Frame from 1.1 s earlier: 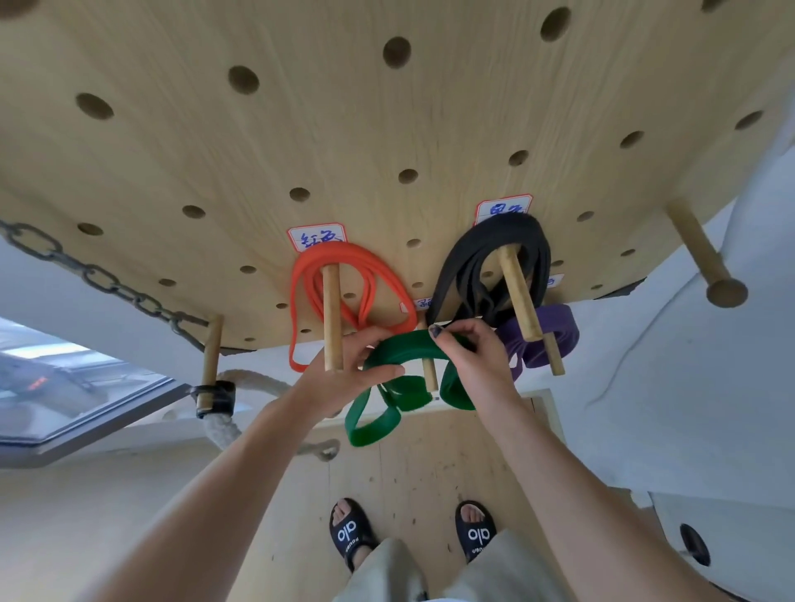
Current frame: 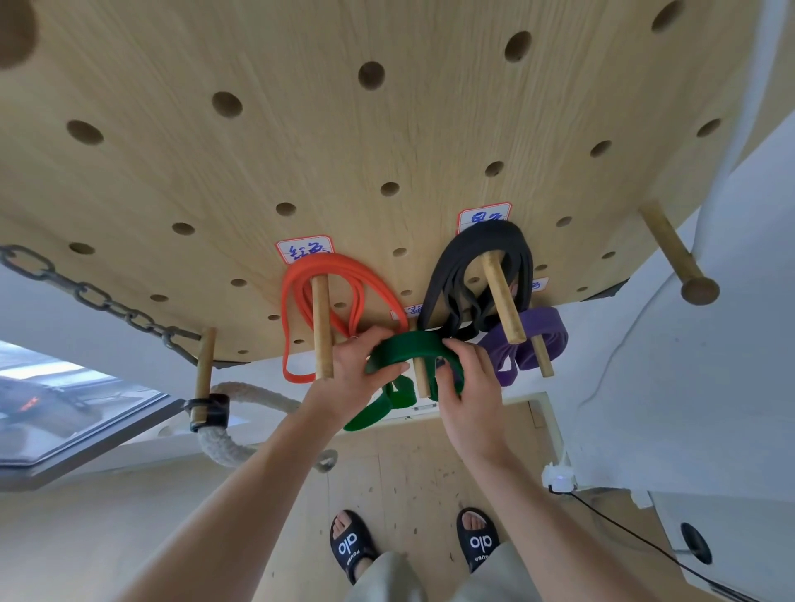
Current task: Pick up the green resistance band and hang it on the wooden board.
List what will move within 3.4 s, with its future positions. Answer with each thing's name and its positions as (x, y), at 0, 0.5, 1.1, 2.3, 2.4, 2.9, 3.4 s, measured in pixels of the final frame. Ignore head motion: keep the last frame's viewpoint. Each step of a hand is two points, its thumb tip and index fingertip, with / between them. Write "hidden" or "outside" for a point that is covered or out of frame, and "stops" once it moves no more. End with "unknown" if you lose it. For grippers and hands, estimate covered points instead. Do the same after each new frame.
green resistance band: (405, 366) (408, 363) (433, 364) (409, 364) stops
left hand: (406, 362)/(397, 339) (405, 357)/(397, 332) (403, 364)/(396, 342) (457, 366)/(454, 392) (456, 365)/(453, 392) (463, 363)/(460, 392) (448, 368)/(445, 395)
right hand: (445, 363)/(445, 339) (449, 365)/(446, 341) (490, 384)/(485, 369) (496, 356)/(496, 360) (497, 358)/(498, 363) (481, 366)/(482, 371) (483, 361)/(481, 372)

